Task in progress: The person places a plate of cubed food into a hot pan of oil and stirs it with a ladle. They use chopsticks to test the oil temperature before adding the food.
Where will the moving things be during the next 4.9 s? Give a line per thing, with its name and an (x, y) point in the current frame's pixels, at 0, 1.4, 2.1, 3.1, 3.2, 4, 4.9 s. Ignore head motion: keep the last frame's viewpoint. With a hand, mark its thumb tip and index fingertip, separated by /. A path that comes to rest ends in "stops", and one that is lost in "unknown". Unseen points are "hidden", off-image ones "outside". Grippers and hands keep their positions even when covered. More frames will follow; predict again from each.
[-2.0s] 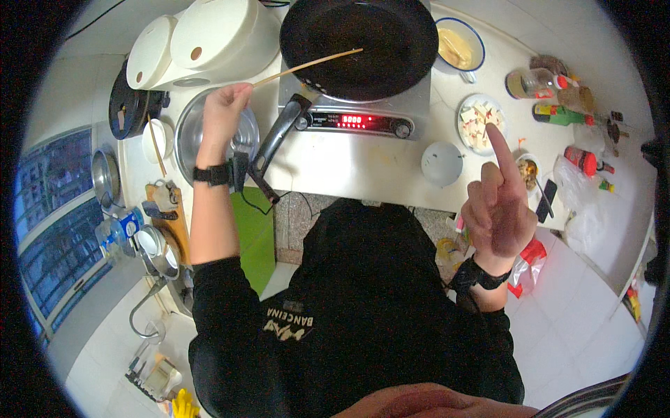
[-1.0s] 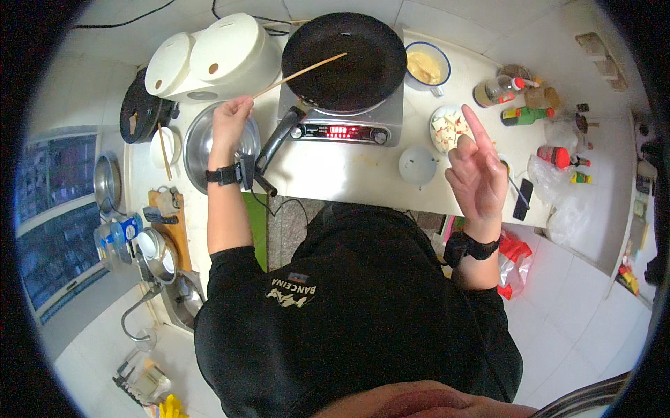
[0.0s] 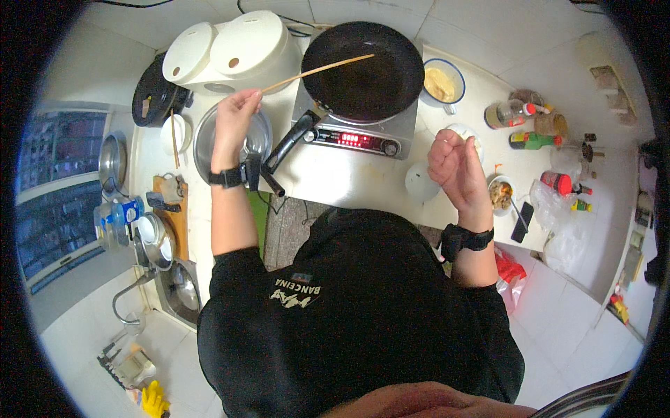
wooden chopstick: (316, 70) (330, 89) (330, 90) (312, 88) (312, 85) (307, 86) (327, 86)
left hand: (260, 94)/(261, 92) (285, 95)/(284, 94) (286, 96)/(285, 96) (262, 101)/(264, 101) (262, 101)/(264, 101) (259, 103)/(261, 104) (282, 95)/(280, 95)
right hand: (470, 135)/(438, 134) (449, 119)/(420, 126) (458, 125)/(425, 131) (512, 180)/(491, 161) (512, 181)/(492, 162) (511, 178)/(491, 161) (446, 142)/(430, 145)

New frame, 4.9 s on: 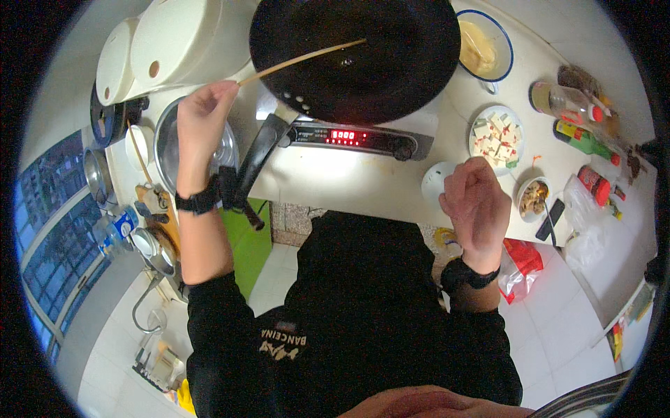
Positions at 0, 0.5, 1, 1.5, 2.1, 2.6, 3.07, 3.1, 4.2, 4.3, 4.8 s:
wooden chopstick: (300, 59) (301, 61) (301, 61) (301, 60) (270, 55) (275, 54) (274, 49) (272, 49) (194, 245) (188, 273) (208, 337)
left hand: (234, 88)/(233, 86) (233, 98)/(232, 94) (237, 98)/(234, 93) (236, 97)/(234, 92) (199, 102)/(197, 98) (210, 105)/(214, 100) (215, 102)/(220, 99) (215, 102)/(220, 99) (231, 281)/(235, 278) (236, 297)/(240, 294) (247, 334)/(244, 334)
right hand: (489, 172)/(463, 169) (479, 162)/(451, 161) (484, 163)/(456, 161) (487, 165)/(460, 161) (528, 204)/(498, 197) (549, 282)/(530, 261) (546, 301)/(535, 280) (546, 302)/(535, 281) (484, 255)/(440, 260) (448, 275)/(401, 283) (249, 330)/(252, 327)

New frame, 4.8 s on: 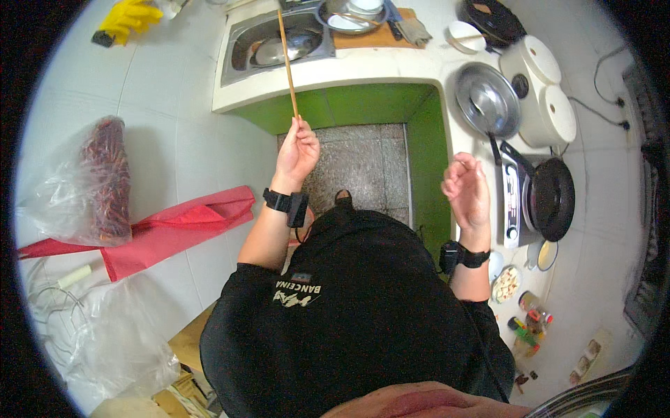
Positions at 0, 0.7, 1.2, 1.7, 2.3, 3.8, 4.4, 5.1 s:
wooden chopstick: (287, 61) (292, 62) (323, 39) (343, 15) hidden hidden hidden hidden
white plate with green pattern: (507, 284) (507, 284) (507, 284) (507, 284) (507, 284) (497, 276) (497, 297) (387, 151)
tofu cubes: (507, 284) (507, 284) (507, 284) (507, 284) (507, 284) (498, 276) (498, 297) (388, 153)
left hand: (292, 120)/(299, 117) (292, 114)/(298, 112) (313, 56)/(313, 58) (353, 31)/(352, 28) (456, 116)/(466, 115) (493, 257)/(493, 254) (487, 275)/(492, 269) (350, 150)/(357, 137)
right hand: (479, 163)/(457, 158) (410, 83)/(382, 109) (456, 118)/(445, 117) (454, 97)/(447, 100) (471, 239)/(463, 234) (449, 382)/(449, 376) (493, 343)/(494, 330) (454, 173)/(451, 165)

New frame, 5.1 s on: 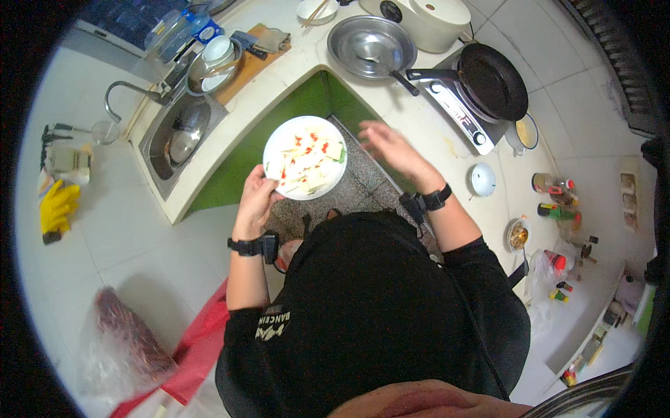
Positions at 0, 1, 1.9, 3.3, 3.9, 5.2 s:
white plate with green pattern: (305, 158) (260, 38) (446, 29) (484, 57) (498, 61) (481, 53)
metal ladle with black handle: (387, 69) (374, 72) (512, 124) (518, 141) (522, 141) (533, 165)
tofu cubes: (306, 159) (261, 45) (449, 28) (489, 59) (500, 62) (492, 70)
left hand: (279, 178)/(279, 163) (238, 67)/(245, 56) (410, 28)/(413, 28) (461, 48)/(459, 48) (469, 51)/(468, 53) (473, 37)/(468, 36)
right hand: (376, 129)/(372, 123) (386, 77)/(376, 85) (504, 155)/(497, 151) (513, 168)/(506, 168) (517, 168)/(510, 167) (522, 191)/(516, 186)

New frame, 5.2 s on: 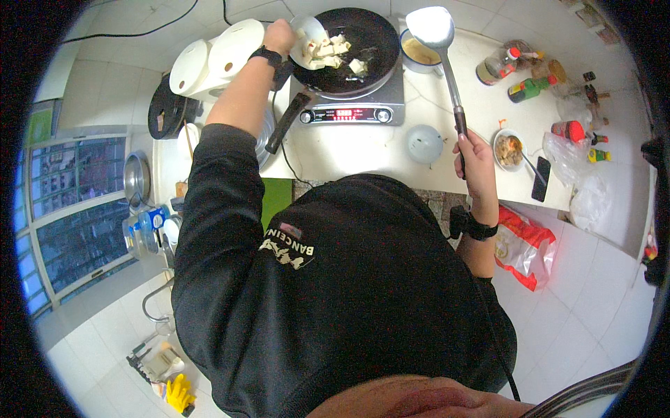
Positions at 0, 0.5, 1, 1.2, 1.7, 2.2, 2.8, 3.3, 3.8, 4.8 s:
white plate with green pattern: (308, 43) (306, 38) (291, 34) (278, 48) (294, 39) (326, 25) (327, 36) (322, 32) (314, 19) (330, 19)
metal ladle with black handle: (452, 89) (454, 89) (451, 94) (445, 97) (399, 100) (429, 93) (383, 55) (379, 57) (390, 63) (379, 66)
tofu cubes: (327, 50) (345, 58) stops
left hand: (291, 35)/(288, 38) (290, 27)/(292, 22) (268, 32)/(267, 29) (253, 50)/(255, 49) (268, 40)/(271, 23) (308, 30)/(315, 3) (303, 24)/(305, 8) (306, 20)/(310, 4) (294, 11)/outside (297, 15)/(305, 2)
right hand: (460, 136)/(452, 134) (463, 139)/(455, 136) (467, 148)/(462, 140) (464, 149)/(460, 140) (414, 149)/(422, 135) (440, 147)/(448, 135) (411, 98)/(416, 85) (408, 96)/(410, 81) (418, 103)/(421, 88) (405, 107)/(408, 91)

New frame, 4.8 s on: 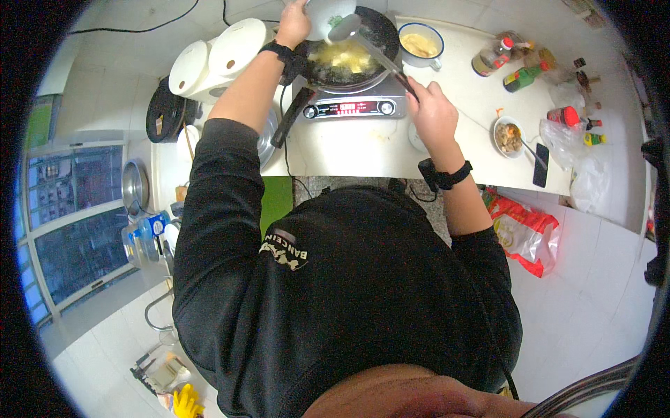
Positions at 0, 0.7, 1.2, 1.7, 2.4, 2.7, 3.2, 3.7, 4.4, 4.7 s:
white plate with green pattern: (330, 16) (372, 121) (463, 104) (464, 96) (470, 100) stops
metal ladle with black handle: (382, 57) (491, 107) (545, 151) (553, 150) (521, 111) (491, 100) (494, 106) (492, 100) (476, 101) (473, 101)
left hand: (297, 12)/(305, 0) (341, 113)/(336, 99) (446, 110)/(445, 108) (450, 102)/(448, 101) (313, 119)/(287, 106) (307, 116)/(302, 122) (353, 121)/(349, 122) (340, 129)/(337, 132) (341, 124)/(338, 129) (337, 127)/(333, 134)
right hand: (409, 96)/(411, 81) (497, 148)/(493, 139) (546, 205)/(544, 194) (556, 205)/(553, 196) (533, 167)/(528, 157) (502, 159)/(498, 146) (498, 169)/(493, 154) (498, 161)/(494, 146) (490, 162)/(484, 148) (487, 160)/(479, 146)

